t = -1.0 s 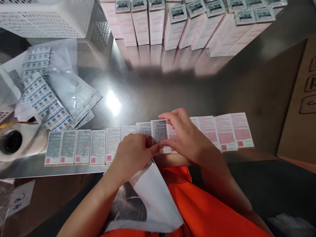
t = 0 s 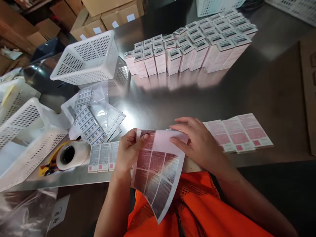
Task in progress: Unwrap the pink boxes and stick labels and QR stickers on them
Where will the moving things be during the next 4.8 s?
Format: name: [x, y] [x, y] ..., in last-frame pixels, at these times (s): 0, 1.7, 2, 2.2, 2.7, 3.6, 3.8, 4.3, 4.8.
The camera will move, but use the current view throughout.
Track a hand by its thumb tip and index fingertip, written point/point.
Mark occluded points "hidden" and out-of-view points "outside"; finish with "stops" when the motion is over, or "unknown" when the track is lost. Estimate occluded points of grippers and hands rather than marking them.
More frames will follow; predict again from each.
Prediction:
white backing sheet of labels: [157, 170] [154, 167] [147, 178] [140, 188] [182, 199] [190, 195] [188, 195] [183, 192] [181, 191]
clear printed label: hidden [196, 180] [207, 122] [201, 126] [193, 136] [190, 138] stops
left hand: [147, 134]/[146, 137] [136, 123]/[134, 130] unknown
right hand: [173, 137]/[171, 129] [215, 187]/[221, 190] [208, 130]/[222, 110] [203, 131]/[209, 111] [196, 128]/[192, 118] [190, 125]/[189, 128] stops

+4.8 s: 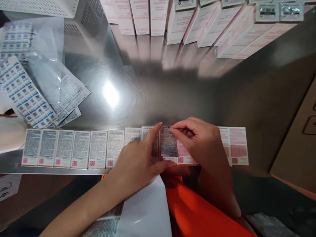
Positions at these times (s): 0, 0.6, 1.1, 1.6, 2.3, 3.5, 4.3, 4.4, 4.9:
white backing sheet of labels: [138, 211] [147, 207] [150, 206] [152, 206] [153, 206] [150, 210] [150, 209] [150, 209] [151, 221]
left hand: [166, 159]/[158, 124] [160, 148]/[161, 149] [155, 148]/[160, 148] [154, 151]/[159, 147] [155, 152]/[158, 148] [154, 151]/[157, 153] [158, 152]/[159, 153] [158, 152]/[159, 154] [151, 159]/[150, 167]
right hand: [173, 128]/[172, 131] [173, 127]/[172, 131] [176, 131]/[173, 132] [176, 132]/[173, 133] [177, 135]/[175, 138] [181, 144]/[178, 147] [182, 138]/[181, 141] [183, 134]/[181, 137] [165, 157]/[173, 133]

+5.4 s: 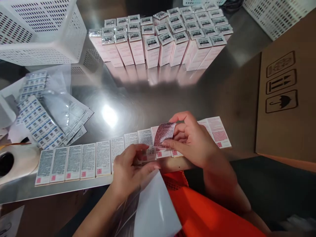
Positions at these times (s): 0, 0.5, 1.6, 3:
white backing sheet of labels: [148, 209] [160, 204] [157, 195] [158, 195]
clear printed label: [164, 135] [172, 145] [161, 140] [161, 139]
left hand: [157, 157]/[147, 148] [163, 154]/[162, 166] [155, 146]/[156, 158] [155, 145]/[157, 158]
right hand: [163, 141]/[169, 123] [177, 133]/[175, 131] [160, 125]/[163, 128] [160, 124]/[162, 128]

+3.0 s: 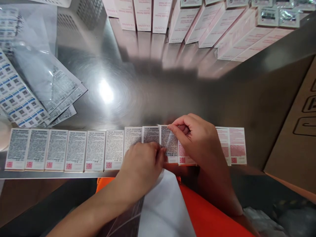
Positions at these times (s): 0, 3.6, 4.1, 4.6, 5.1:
white backing sheet of labels: [158, 211] [81, 152] [89, 167] [43, 184] [46, 155]
clear printed label: [169, 142] [226, 127] [226, 127] [226, 127] hidden
small pink box: [17, 149] [81, 94] [85, 100] [75, 104] [91, 59]
small pink box: [37, 149] [98, 100] [104, 103] stops
small pink box: [56, 151] [115, 106] [121, 107] [115, 111] [115, 111]
small pink box: [76, 151] [132, 113] [137, 113] [131, 114] [123, 115]
small pink box: [95, 151] [148, 116] [154, 115] stops
small pink box: [115, 151] [166, 121] [172, 120] [169, 118] [169, 118]
small pink box: [133, 138] [185, 124] [190, 123] [189, 117] [189, 117]
small pink box: [151, 137] [202, 129] [209, 126] [206, 122] [206, 122]
small pink box: [169, 144] [219, 132] [226, 129] [222, 123] [222, 123]
small pink box: [186, 155] [227, 141] [236, 137] [239, 134] [239, 134]
small pink box: hidden [249, 151] [251, 146] [259, 141] [259, 141]
small pink box: [224, 143] hidden [287, 152] [278, 149] [278, 149]
small pink box: [238, 145] hidden [306, 158] [292, 151] [292, 151]
left hand: [161, 148]/[159, 161] [75, 113]/[77, 109] [79, 123]/[78, 113] [35, 112]/[56, 104] [33, 105]/[61, 104]
right hand: [172, 124]/[173, 128] [228, 159]/[236, 129] [223, 151]/[239, 123] [94, 138]/[96, 82] [84, 82]/[65, 36]

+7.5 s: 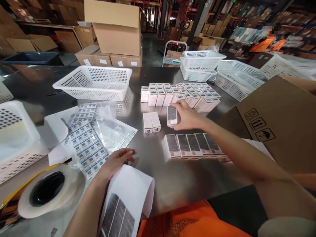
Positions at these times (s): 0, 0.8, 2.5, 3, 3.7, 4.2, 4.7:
white backing sheet of labels: [126, 203] [126, 200] [146, 194] [145, 190] [142, 190] [140, 192] [142, 190]
small pink box: [172, 115] [163, 123] stops
small pink box: [172, 145] [171, 147] [165, 124] stops
small pink box: [184, 145] hidden [177, 126] [176, 123] [171, 121] [172, 123] [172, 123]
small pink box: [194, 144] [194, 144] [194, 144] [191, 146] [178, 120] [177, 122] [179, 123]
left hand: [135, 151]/[134, 153] [134, 152]/[134, 154] [145, 145]/[141, 141] [144, 148]/[140, 146] stops
right hand: [172, 130]/[168, 106] [173, 162]/[165, 133] [178, 138]/[171, 114] [197, 161]/[186, 133] [181, 131]/[167, 110] [179, 136]/[171, 111] [204, 152]/[192, 128]

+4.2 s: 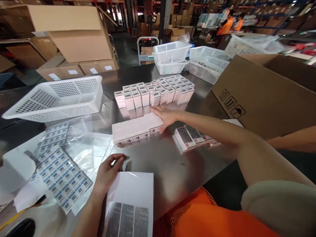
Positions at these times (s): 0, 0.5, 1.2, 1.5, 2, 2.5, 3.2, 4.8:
white backing sheet of labels: [129, 205] [131, 203] [130, 204] [130, 203] [130, 200] [129, 201] [129, 202] [159, 218]
small pink box: [184, 138] [180, 133] [166, 117] stops
small pink box: [195, 135] [195, 135] [195, 135] [195, 135] [187, 121] [173, 117] stops
small pink box: [206, 137] [206, 137] [206, 137] [206, 137] [206, 137] [206, 137] [179, 113] [184, 116]
small pink box: [212, 133] [212, 133] [212, 133] [212, 133] [212, 133] [212, 133] [212, 133] [207, 147]
small pink box: [221, 132] [221, 132] [221, 132] [221, 132] [221, 132] [221, 132] [221, 132] [206, 144]
small pink box: [240, 128] [240, 128] hidden hidden hidden hidden hidden [220, 139]
left hand: [126, 157]/[124, 156] [126, 156]/[124, 155] [126, 157]/[125, 157] [126, 157]/[125, 156] [127, 158]/[125, 157] [126, 159]/[125, 157] [126, 158]/[124, 156] [198, 154]/[192, 150]
right hand: [162, 134]/[150, 110] [187, 144]/[173, 122] [168, 127]/[158, 104] [183, 136]/[169, 110] [190, 133]/[179, 110] [190, 132]/[176, 106] [182, 123]/[172, 105] [199, 148]/[197, 134]

